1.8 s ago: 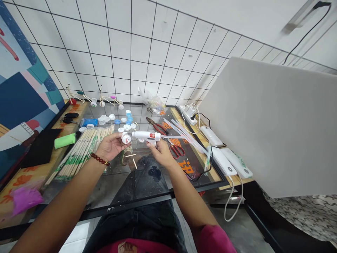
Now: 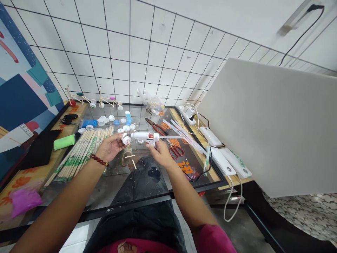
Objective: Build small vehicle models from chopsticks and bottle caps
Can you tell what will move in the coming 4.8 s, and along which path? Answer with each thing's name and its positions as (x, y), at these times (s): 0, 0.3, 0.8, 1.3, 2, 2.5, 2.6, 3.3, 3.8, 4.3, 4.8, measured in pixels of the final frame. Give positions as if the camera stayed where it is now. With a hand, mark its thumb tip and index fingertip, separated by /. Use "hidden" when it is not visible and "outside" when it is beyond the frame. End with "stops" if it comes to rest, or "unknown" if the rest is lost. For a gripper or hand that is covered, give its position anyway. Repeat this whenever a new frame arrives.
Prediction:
white hot glue gun: (145, 136) (145, 136) (147, 134) (147, 135) (144, 136) (144, 136) (144, 136) (144, 136) (145, 136) (162, 127) (175, 128)
white bottle-cap wheel assembly on a short axle: (126, 139) (126, 139) (122, 135) (120, 131) (123, 132) (126, 132) stops
left hand: (123, 136)/(124, 134) (122, 136)/(124, 133) (118, 133)/(119, 131) (116, 133)/(119, 131) (121, 135)/(122, 134) (122, 135)/(123, 133) (123, 136)/(122, 133) (126, 136)/(123, 134) (130, 135)/(124, 131) (124, 135)/(122, 133) (123, 135)/(122, 134)
right hand: (147, 144)/(145, 138) (147, 144)/(145, 138) (148, 143)/(147, 136) (148, 143)/(146, 137) (146, 144)/(144, 138) (147, 144)/(144, 138) (146, 144)/(144, 139) (146, 144)/(144, 140) (147, 144)/(144, 139) (161, 134)/(162, 129) (173, 133)/(175, 129)

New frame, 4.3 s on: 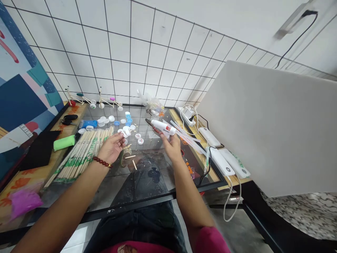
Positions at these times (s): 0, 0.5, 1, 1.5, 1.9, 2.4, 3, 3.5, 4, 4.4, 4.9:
white hot glue gun: (163, 127) (175, 129) stops
white bottle-cap wheel assembly on a short axle: (126, 132) (127, 132) (131, 135) (139, 142) (140, 144) stops
left hand: (124, 135)/(123, 134) (124, 136)/(123, 134) (127, 137)/(129, 134) (138, 143)/(138, 139) (139, 145)/(139, 141) (141, 146)/(141, 142) stops
right hand: (162, 135)/(163, 129) (174, 134)/(176, 130) (168, 137)/(167, 135) (142, 150)/(143, 137) (142, 151)/(145, 141) stops

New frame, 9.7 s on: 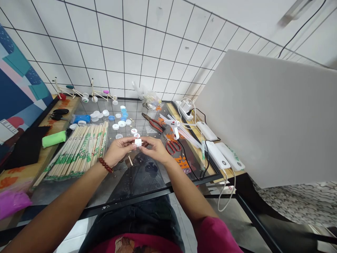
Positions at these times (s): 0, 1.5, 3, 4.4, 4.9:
white hot glue gun: (174, 124) (174, 125) (145, 134) (145, 135) (153, 129)
white bottle-cap wheel assembly on a short axle: (138, 142) (129, 134) (127, 132) stops
left hand: (139, 146)/(138, 138) (128, 136)/(127, 133) (128, 135)/(126, 130) (125, 134)/(126, 132) (125, 134)/(124, 129)
right hand: (140, 148)/(136, 141) (172, 133)/(178, 130) (146, 140)/(144, 137) (146, 141)/(144, 138) (152, 136)/(152, 134)

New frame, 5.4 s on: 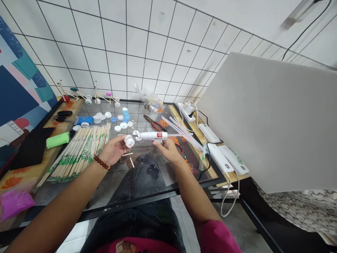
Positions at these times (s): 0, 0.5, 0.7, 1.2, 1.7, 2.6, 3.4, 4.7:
white bottle-cap wheel assembly on a short axle: (129, 141) (130, 143) (130, 142) (131, 143) (130, 142) (128, 137) (128, 133) (129, 139)

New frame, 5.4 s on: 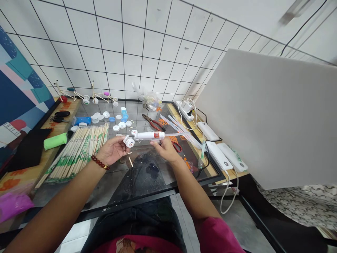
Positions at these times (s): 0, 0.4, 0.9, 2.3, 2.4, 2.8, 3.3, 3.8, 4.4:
white bottle-cap wheel assembly on a short axle: (129, 141) (130, 141) (130, 140) (128, 134) stops

